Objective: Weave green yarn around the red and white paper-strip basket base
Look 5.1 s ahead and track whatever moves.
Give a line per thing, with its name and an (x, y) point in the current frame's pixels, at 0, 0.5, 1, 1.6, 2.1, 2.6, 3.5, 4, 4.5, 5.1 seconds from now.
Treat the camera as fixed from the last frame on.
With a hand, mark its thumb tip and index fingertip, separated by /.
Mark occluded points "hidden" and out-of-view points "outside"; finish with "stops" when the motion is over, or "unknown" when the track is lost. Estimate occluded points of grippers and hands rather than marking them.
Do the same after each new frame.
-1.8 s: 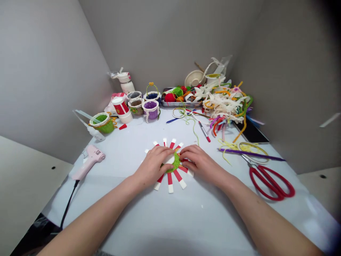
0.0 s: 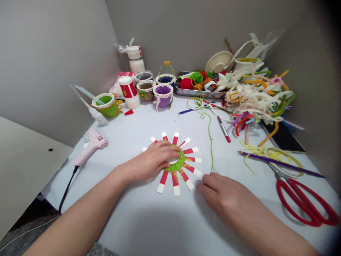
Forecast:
green yarn strand: (212, 151) (210, 140) (211, 139) (212, 155) (212, 143) (210, 140) (213, 154) (211, 140) (210, 138) (213, 146)
left hand: (169, 161)/(183, 162) (171, 163)/(185, 166) (172, 162)/(183, 153) (167, 163)/(182, 160) (166, 164)/(184, 163) (176, 163)/(184, 159) (167, 158)/(182, 156) (169, 162)/(185, 164) (179, 165)/(186, 159) (164, 158)/(179, 154)
right hand: (205, 190)/(204, 201) (196, 161)/(196, 166) (198, 163)/(192, 165) (198, 201)/(200, 214) (197, 166)/(195, 171) (197, 163)/(195, 168) (200, 192)/(201, 206) (198, 165)/(196, 170) (196, 161)/(196, 165) (199, 174)/(195, 180)

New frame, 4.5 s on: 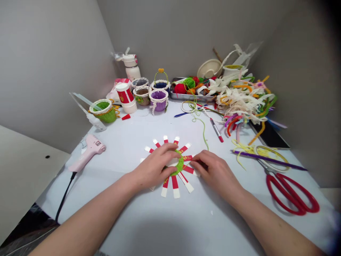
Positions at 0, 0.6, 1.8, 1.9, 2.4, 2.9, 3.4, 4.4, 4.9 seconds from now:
green yarn strand: (205, 139) (208, 146) (206, 142) (205, 141) (208, 144) (208, 153) (205, 139) (208, 144) (209, 150)
left hand: (177, 166)/(182, 160) (162, 160)/(176, 155) (178, 173)/(182, 164) (176, 169)/(182, 164) (167, 165)/(178, 159) (166, 163)/(176, 161) (166, 163)/(176, 163) (166, 165)/(179, 163) (165, 162)/(175, 164)
right hand: (192, 161)/(192, 165) (196, 173)/(192, 180) (196, 162)/(192, 165) (195, 162)/(192, 165) (199, 169)/(191, 174) (207, 193)/(201, 204) (197, 162)/(193, 166) (198, 171)/(193, 175) (204, 187)/(200, 196)

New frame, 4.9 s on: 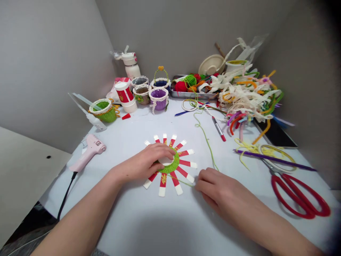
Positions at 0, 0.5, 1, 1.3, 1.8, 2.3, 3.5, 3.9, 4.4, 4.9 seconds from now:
red and white paper-strip basket base: (167, 160) (168, 161) (171, 166) (170, 161) (166, 162) (166, 163) (169, 159) (169, 161) stops
green yarn strand: (210, 149) (208, 142) (207, 139) (207, 139) (208, 144) (207, 147) (207, 142) (208, 149) (208, 141) (208, 139)
left hand: (164, 162)/(175, 164) (166, 164)/(176, 167) (177, 172)/(178, 170) (171, 167)/(176, 155) (161, 163)/(174, 157) (161, 166)/(174, 162) (167, 165)/(175, 151) (167, 167)/(176, 153) (168, 167)/(177, 155) (172, 172)/(180, 157)
right hand: (205, 187)/(201, 197) (201, 169)/(197, 175) (197, 161)/(193, 164) (198, 161)/(194, 164) (197, 181)/(193, 191) (206, 181)/(203, 191) (200, 168)/(192, 170) (205, 191)/(203, 202) (200, 171)/(198, 176) (194, 162)/(195, 167)

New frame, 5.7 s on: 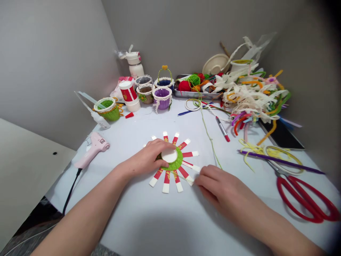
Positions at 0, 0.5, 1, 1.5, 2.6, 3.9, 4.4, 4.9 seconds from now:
red and white paper-strip basket base: (169, 157) (170, 158) (174, 163) (171, 158) (174, 163) (169, 158) (174, 164) (172, 163)
left hand: (167, 163)/(177, 151) (167, 164)/(178, 151) (179, 173)/(183, 158) (172, 164)/(177, 154) (171, 167)/(181, 163) (165, 162)/(177, 156) (178, 174)/(182, 163) (171, 169)/(181, 159)
right hand: (202, 183)/(197, 190) (206, 175)/(202, 182) (198, 164)/(194, 167) (201, 167)/(196, 172) (200, 162)/(197, 166) (208, 176)/(202, 182) (201, 162)/(198, 168) (204, 164)/(198, 167)

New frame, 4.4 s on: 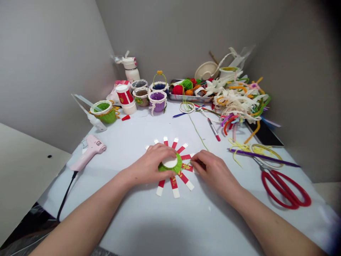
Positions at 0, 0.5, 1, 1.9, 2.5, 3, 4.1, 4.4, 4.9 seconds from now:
red and white paper-strip basket base: (170, 163) (168, 162) (163, 158) (168, 164) (164, 157) (164, 159) (164, 160) (167, 160) (167, 157)
green yarn strand: (201, 139) (203, 138) (204, 143) (201, 138) (202, 136) (195, 147) (188, 137) stops
left hand: (174, 172)/(177, 162) (167, 168)/(177, 158) (158, 162)/(171, 155) (172, 171)/(177, 163) (162, 162)/(171, 153) (157, 163)/(170, 157) (157, 164)/(171, 160) (165, 168)/(173, 162) (168, 165)/(173, 151)
right hand: (195, 161)/(192, 166) (197, 162)/(192, 165) (200, 181)/(199, 191) (194, 159)/(191, 163) (196, 162)/(189, 163) (200, 185)/(197, 194) (193, 161)/(189, 166) (190, 155)/(188, 159) (192, 157)/(190, 161)

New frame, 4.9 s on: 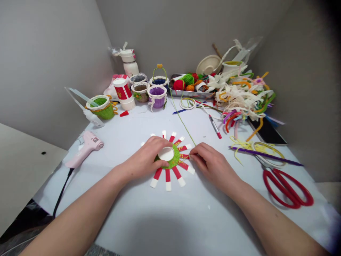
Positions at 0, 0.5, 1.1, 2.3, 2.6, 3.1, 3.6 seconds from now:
green yarn strand: (188, 132) (196, 141) (198, 140) (198, 140) (199, 146) (193, 132) (193, 133)
left hand: (167, 162)/(173, 149) (161, 163)/(171, 152) (161, 163)/(171, 152) (161, 165)/(172, 152) (161, 165)/(172, 153) (163, 168)/(176, 157) (169, 166)/(177, 152)
right hand: (193, 154)/(191, 159) (199, 179)/(196, 188) (202, 172)/(199, 179) (196, 174)/(191, 183) (199, 185)/(199, 197) (193, 158)/(190, 162) (193, 159)/(189, 162)

